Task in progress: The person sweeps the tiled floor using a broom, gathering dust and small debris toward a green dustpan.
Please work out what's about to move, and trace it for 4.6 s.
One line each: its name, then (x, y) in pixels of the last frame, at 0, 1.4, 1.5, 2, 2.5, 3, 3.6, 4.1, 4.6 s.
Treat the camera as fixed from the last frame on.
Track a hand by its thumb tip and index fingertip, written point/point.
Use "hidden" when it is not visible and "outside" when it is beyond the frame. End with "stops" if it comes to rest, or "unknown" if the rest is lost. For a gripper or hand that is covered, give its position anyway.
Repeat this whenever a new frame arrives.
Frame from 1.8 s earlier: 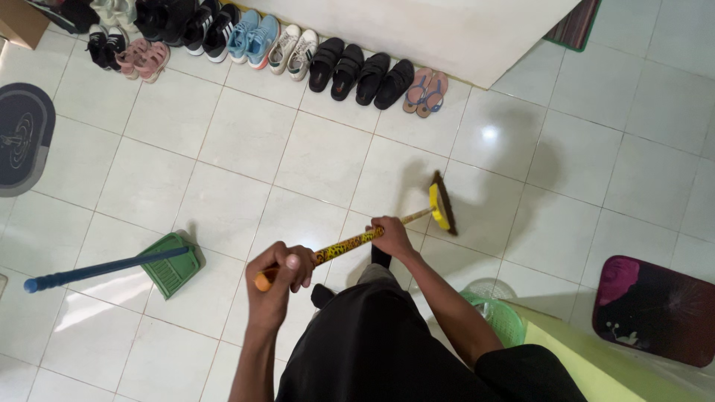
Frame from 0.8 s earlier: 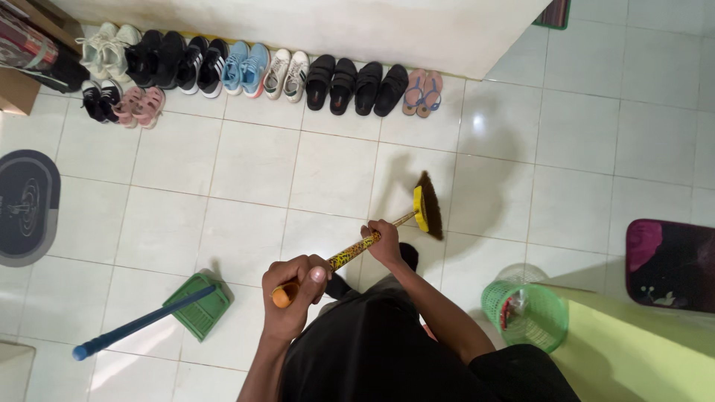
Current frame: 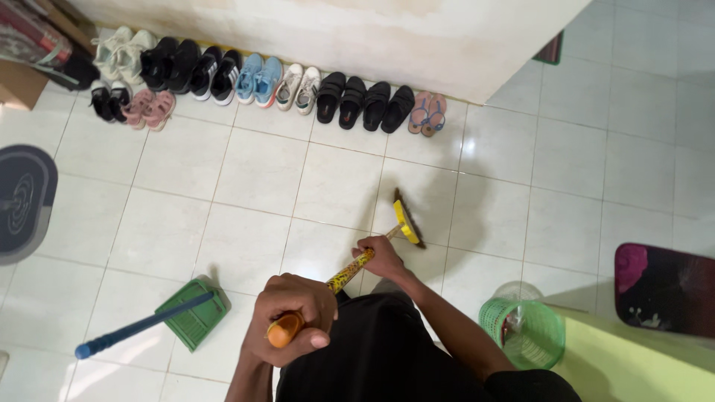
yellow broom with leopard-print handle: (360, 262) (405, 232) (399, 239) (351, 294) (346, 294) (402, 252) (385, 244) (314, 275) (290, 295)
left hand: (331, 337)/(296, 331) (436, 274)/(424, 303) (426, 286)/(413, 316) (351, 366)/(335, 400) outside (357, 265)/(348, 293) (336, 257)/(327, 294) (236, 318)/(218, 352) (190, 380)/(173, 398)
right hand: (354, 250)/(371, 254) (388, 233)/(396, 231) (384, 240)/(391, 238) (350, 282)/(355, 281) (342, 274)/(363, 270) (400, 254)/(405, 249) (365, 251)/(385, 252) (305, 270)/(324, 272) (288, 283)/(313, 285)

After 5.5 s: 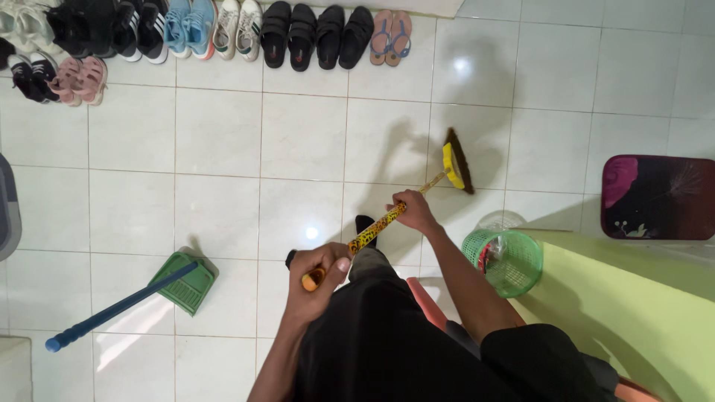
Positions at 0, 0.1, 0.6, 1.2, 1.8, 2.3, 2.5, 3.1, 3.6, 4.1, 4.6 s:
yellow broom with leopard-print handle: (389, 218) (392, 215) (367, 232) (277, 303) (282, 320) (407, 259) (437, 244) (436, 251) (382, 276) (304, 313) (340, 306)
left hand: (347, 259)/(321, 280) (353, 256)/(325, 278) (318, 288)/(292, 313) outside outside (358, 348)/(330, 349) (409, 313)/(384, 317) (422, 304)/(400, 329) (350, 349)/(325, 380) outside outside
right hand: (386, 208)/(400, 209) (387, 207)/(400, 208) (364, 219)/(374, 221) (290, 271)/(304, 271) (291, 282)/(312, 284) (399, 236)/(414, 238) (423, 228)/(438, 229) (419, 232)/(430, 235) (372, 252)/(384, 253) (310, 277)/(324, 279) (343, 270)/(358, 271)

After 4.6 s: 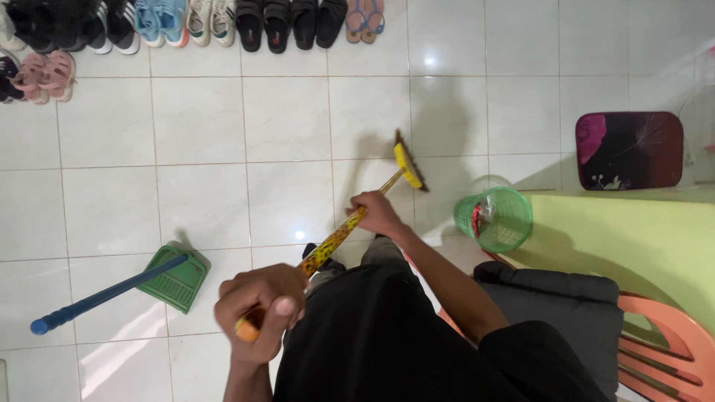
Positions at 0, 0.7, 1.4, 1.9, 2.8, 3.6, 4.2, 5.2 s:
yellow broom with leopard-print handle: (351, 222) (486, 171) (456, 181) (375, 219) (325, 248) (401, 230) (319, 216) (238, 209)
left hand: (288, 291)/(272, 320) (494, 181)/(478, 198) (470, 190)/(446, 213) (355, 253)/(330, 277) (189, 332)/(195, 338) (362, 215)/(345, 243) (243, 205)/(222, 238) (49, 262)/(60, 280)
right hand: (346, 211)/(360, 211) (461, 174)/(474, 175) (431, 181)/(442, 183) (366, 204)/(376, 207) (314, 236)/(336, 237) (388, 234)/(394, 231) (314, 213)/(332, 219) (243, 206)/(269, 216)

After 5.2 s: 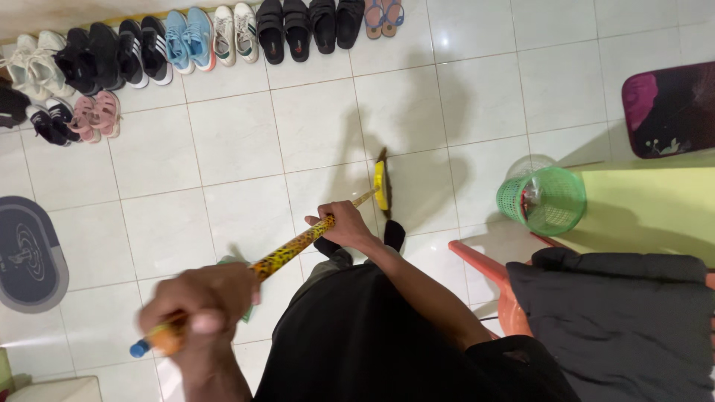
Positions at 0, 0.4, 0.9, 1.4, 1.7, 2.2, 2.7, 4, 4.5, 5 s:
yellow broom with leopard-print handle: (318, 229) (395, 216) (409, 206) (345, 236) (314, 259) (320, 260) (394, 241) (518, 266) (503, 288) (466, 277)
left hand: (210, 308)/(210, 321) (335, 294)/(320, 300) (379, 243)/(363, 270) (289, 290)/(269, 318) (259, 332)/(233, 355) (285, 344)/(256, 353) (392, 325)/(382, 289) (476, 245)/(482, 230) (472, 265)/(481, 257) (439, 248)/(450, 246)
right hand: (308, 221)/(333, 227) (376, 210)/(391, 218) (400, 202)/(414, 200) (353, 227)/(361, 225) (324, 242)/(335, 241) (324, 238)/(337, 233) (387, 225)/(383, 214) (550, 296)/(567, 287) (539, 335)/(555, 336) outside/(502, 400)

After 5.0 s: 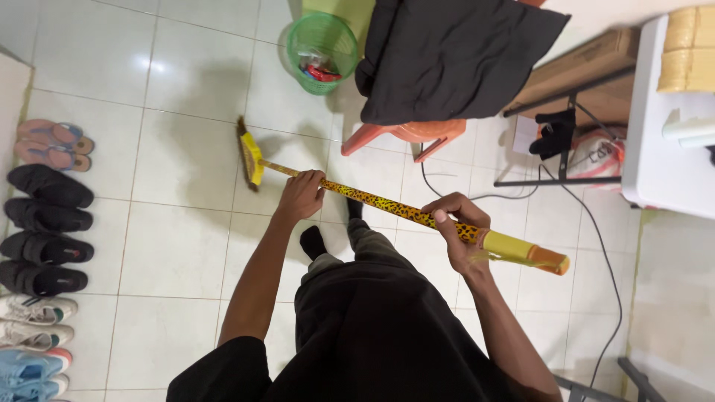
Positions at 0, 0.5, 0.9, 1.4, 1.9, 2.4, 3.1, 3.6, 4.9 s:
yellow broom with leopard-print handle: (341, 189) (360, 195) (401, 214) (446, 234) (475, 245) (495, 260) (499, 261) (482, 253) (566, 294)
left hand: (320, 190)/(322, 179) (339, 197)/(339, 184) (370, 211)/(364, 192) (405, 231)/(396, 210) (430, 243)/(422, 222) (452, 255)/(446, 235) (444, 247)/(440, 233) (430, 236)/(427, 216) (506, 283)/(500, 261)
right hand: (436, 212)/(434, 217) (459, 228)/(445, 231) (489, 257)/(484, 251) (545, 275)/(538, 270) (581, 291)/(576, 290) (606, 305)/(602, 315) (652, 350)/(630, 365) (597, 322)/(592, 343) (688, 354)/(701, 376)

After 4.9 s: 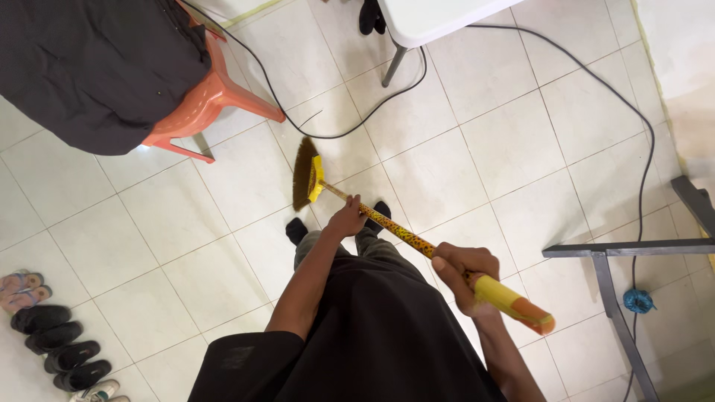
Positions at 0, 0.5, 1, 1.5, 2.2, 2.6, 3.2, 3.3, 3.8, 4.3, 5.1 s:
yellow broom with leopard-print handle: (374, 216) (343, 216) (304, 211) (323, 203) (423, 200) (457, 204) (438, 200) (428, 199) (417, 179) (433, 180) (494, 222)
left hand: (367, 214)/(358, 192) (343, 213)/(335, 195) (308, 208)/(300, 193) (328, 203)/(318, 186) (403, 200)/(393, 193) (430, 202)/(422, 182) (407, 200)/(401, 182) (398, 197)/(393, 178) (395, 179)/(393, 160) (410, 179)/(410, 155) (456, 214)/(447, 182)
right hand: (434, 259)/(463, 281) (453, 276)/(468, 297) (366, 257)/(386, 283) (371, 239)/(402, 267) (507, 226)/(539, 256) (577, 236)/(599, 268) (586, 252)/(599, 285) (566, 250)/(578, 284) (548, 251)/(545, 288) (522, 250)/(532, 287) (612, 301)/(613, 331)

